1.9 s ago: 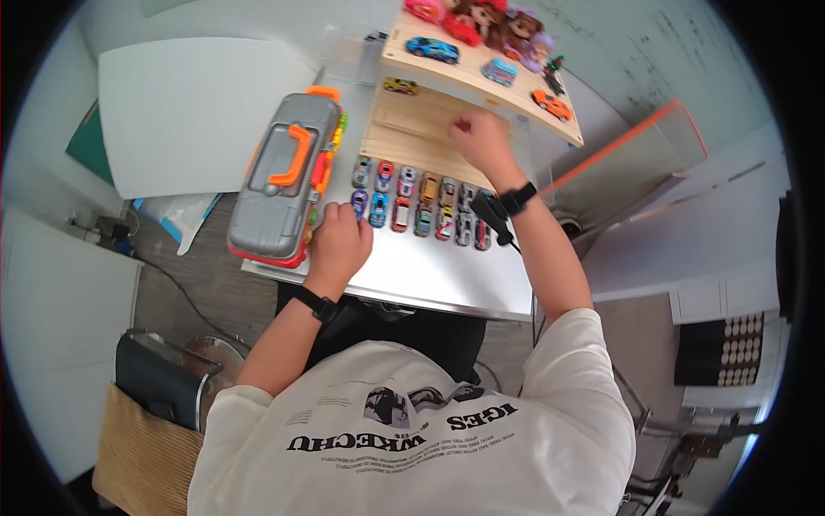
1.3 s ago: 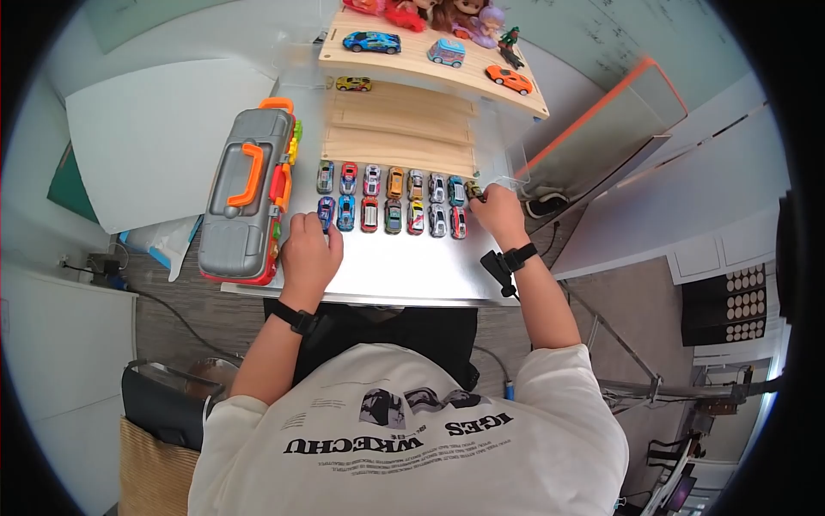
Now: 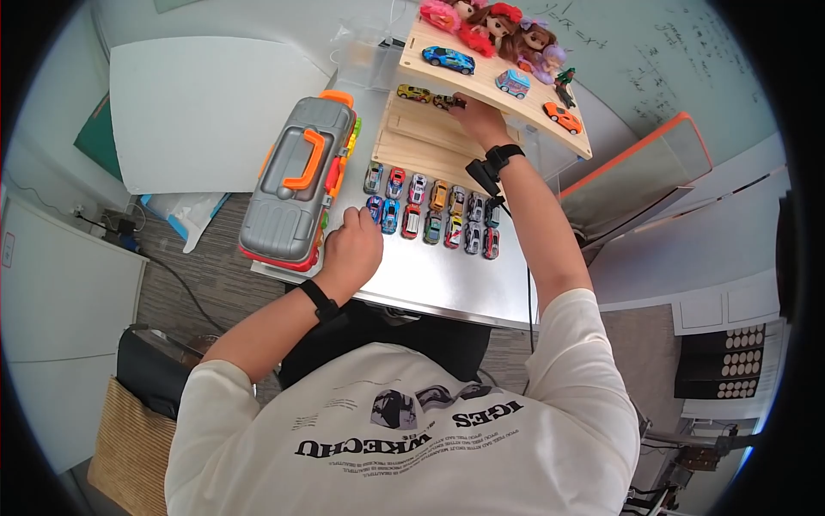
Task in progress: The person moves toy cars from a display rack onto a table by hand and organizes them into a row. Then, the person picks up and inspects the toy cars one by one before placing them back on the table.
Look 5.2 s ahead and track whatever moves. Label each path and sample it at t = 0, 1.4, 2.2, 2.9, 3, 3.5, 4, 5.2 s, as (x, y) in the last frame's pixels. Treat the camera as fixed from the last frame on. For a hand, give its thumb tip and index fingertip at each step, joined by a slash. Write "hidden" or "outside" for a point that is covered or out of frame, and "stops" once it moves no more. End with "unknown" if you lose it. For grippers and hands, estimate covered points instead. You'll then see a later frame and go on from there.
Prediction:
red and gray toy car: (491, 243) (508, 194) (481, 116) stops
dark teal toy car: (492, 213) (492, 213) (492, 213) (496, 217) (499, 214) (513, 131) stops
right hand: (450, 109)/(458, 96) (505, 202)/(515, 195) (478, 123)/(488, 106) (499, 217)/(509, 216) (501, 222)/(511, 219) (520, 134)/(521, 131) (517, 123)/(516, 109) (533, 213)/(535, 205)

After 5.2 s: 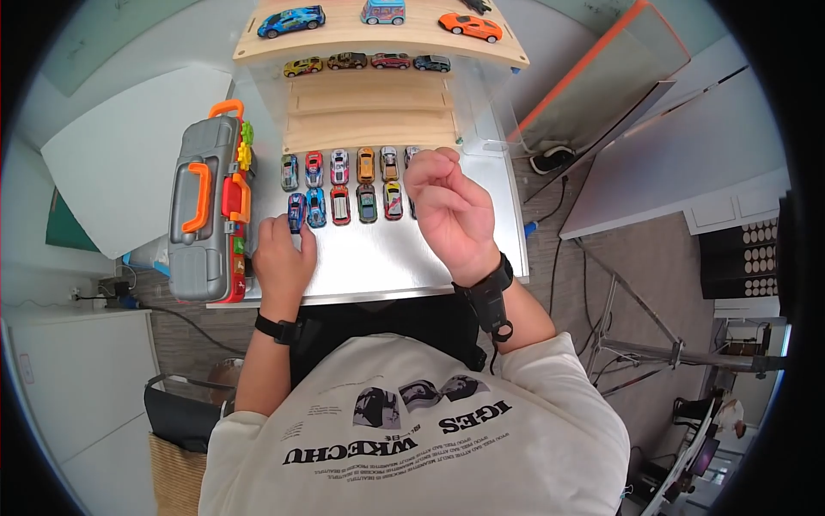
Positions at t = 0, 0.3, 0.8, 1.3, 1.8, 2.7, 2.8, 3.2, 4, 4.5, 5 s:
silver and black toy car: (414, 202) (414, 202) (414, 202) (414, 202) (414, 202) (421, 197) (422, 197) (357, 107) (301, 101) stops
right hand: (456, 162)/(457, 150) (472, 174)/(472, 160) (477, 196)/(482, 165) (457, 236)/(472, 186) (434, 221)/(444, 171) (425, 208)/(439, 201) (428, 207)/(440, 200) (363, 114)/(366, 103) (309, 102)/(310, 98) (311, 101)/(313, 93) (421, 171)/(436, 166)

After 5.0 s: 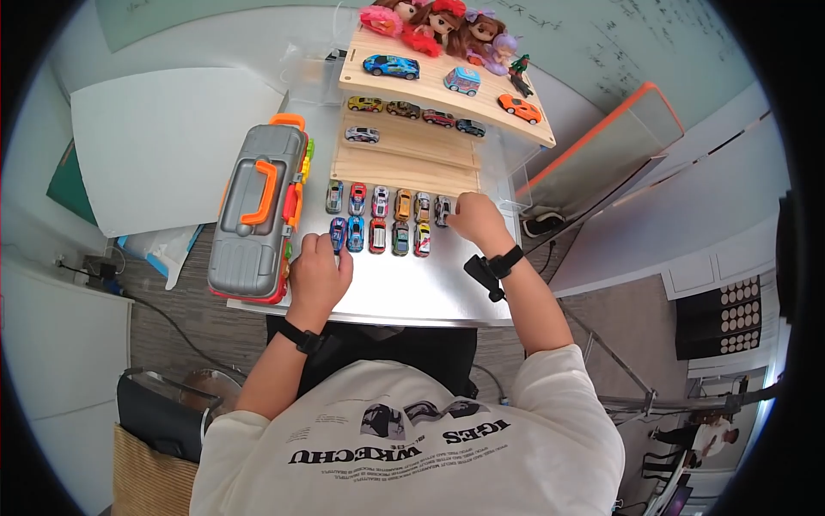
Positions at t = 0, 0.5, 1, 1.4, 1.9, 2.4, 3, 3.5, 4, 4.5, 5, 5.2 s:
silver and black toy car: (443, 210) (447, 206) (398, 137) stops
white, yellow and red toy car: (421, 240) (421, 240) (421, 240) (421, 240) (421, 240) (433, 241) (428, 145) stops
white and tan toy car: (424, 208) (424, 208) (424, 208) (424, 208) (424, 208) (424, 208) (424, 208) (424, 208) (439, 224) (462, 151) stops
right hand: (449, 218)/(460, 216) (454, 216)/(461, 212) (403, 146)/(408, 137) (402, 146)/(404, 138) (421, 193)/(433, 195) (440, 244)/(447, 241) (434, 151)/(435, 137) (433, 156)/(438, 151) (441, 228)/(452, 222) (462, 153)/(466, 143) (463, 156)/(463, 145) (447, 165)/(450, 161)

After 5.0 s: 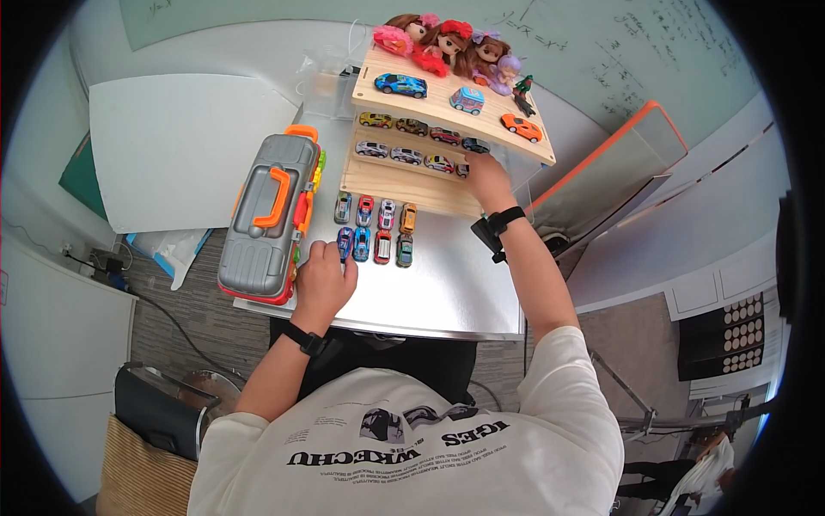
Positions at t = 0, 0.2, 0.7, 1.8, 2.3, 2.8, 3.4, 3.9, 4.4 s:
golden orange toy car: (409, 218) (409, 218) (412, 217) (360, 177) stops
white and pink toy car: (387, 214) (387, 214) (387, 214) (387, 214) (387, 214) (406, 190) (397, 184) stops
green and gray toy car with orange trim: (405, 250) (405, 250) (405, 250) (405, 250) (405, 250) (405, 250) (405, 250) (405, 250) (426, 253)
right hand: (468, 173)/(469, 163) (452, 182)/(455, 178) (410, 220)/(426, 220) (368, 183)/(374, 178) (390, 223)/(408, 220) (419, 194)/(415, 186) (409, 186)/(406, 179) (408, 193)/(414, 189) (433, 256)/(438, 248)

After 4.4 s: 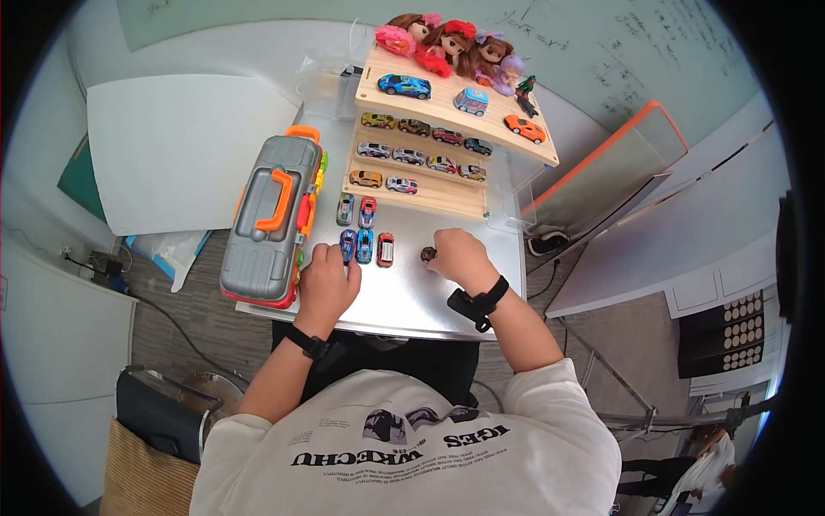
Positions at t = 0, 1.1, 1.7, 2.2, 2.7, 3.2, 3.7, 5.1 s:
green and gray toy car with orange trim: (429, 254) (436, 192) stops
red toy car with white roof: (385, 249) (385, 249) (459, 205) (464, 199) stops
red and blue toy car: (367, 212) (367, 212) (367, 212) (367, 212) (367, 212) (371, 215) (436, 241) (430, 240)
gray-green toy car: (346, 209) (346, 209) (346, 209) (346, 209) (346, 209) (358, 210) (434, 235) (442, 235)
light blue toy car: (365, 246) (365, 246) (365, 246) (365, 246) (365, 246) (371, 241) (416, 269) (407, 220)
dark blue toy car: (348, 245) (348, 245) (348, 245) (348, 245) (348, 245) hidden hidden (386, 214)
left hand: (352, 261)/(340, 256) (351, 262)/(339, 255) (351, 263)/(340, 254) (351, 263)/(340, 255) (357, 263)/(342, 244) (381, 248)/(373, 210) (426, 272)/(423, 230) (393, 234)/(394, 211)
right hand: (436, 257)/(441, 249) (396, 238)/(408, 238) (463, 213)/(467, 209) (476, 200)/(475, 198) (411, 240)/(424, 243) (440, 222)/(458, 230) (457, 209)/(463, 221) (467, 205)/(476, 217)

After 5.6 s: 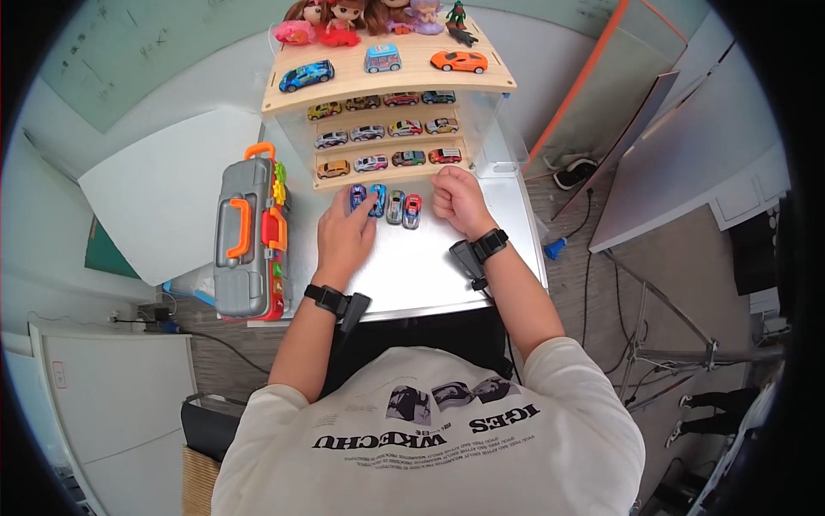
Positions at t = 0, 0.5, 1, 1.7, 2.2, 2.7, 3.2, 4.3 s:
red and blue toy car: (411, 212) (411, 212) (412, 211) (430, 201) (466, 185) stops
gray-green toy car: (394, 208) (394, 208) (394, 208) (394, 208) (394, 208) (394, 208) (419, 195) (448, 191)
light blue toy car: (378, 200) (374, 205) (374, 209) (370, 213) (368, 213) (368, 213) (368, 213) (380, 213)
left hand: (370, 221)/(374, 194) (368, 224)/(370, 200) (376, 227)/(370, 203) (375, 225)/(364, 204) (373, 223)/(361, 205) (374, 225)/(361, 206) (368, 224)/(360, 204) (361, 231)/(366, 211)
right hand: (433, 178)/(447, 185) (493, 205)/(506, 213) (407, 228)/(411, 185) (443, 205)/(440, 197) (467, 194)/(476, 189) (418, 218)/(428, 206) (426, 211)/(419, 200) (388, 227)/(380, 213)

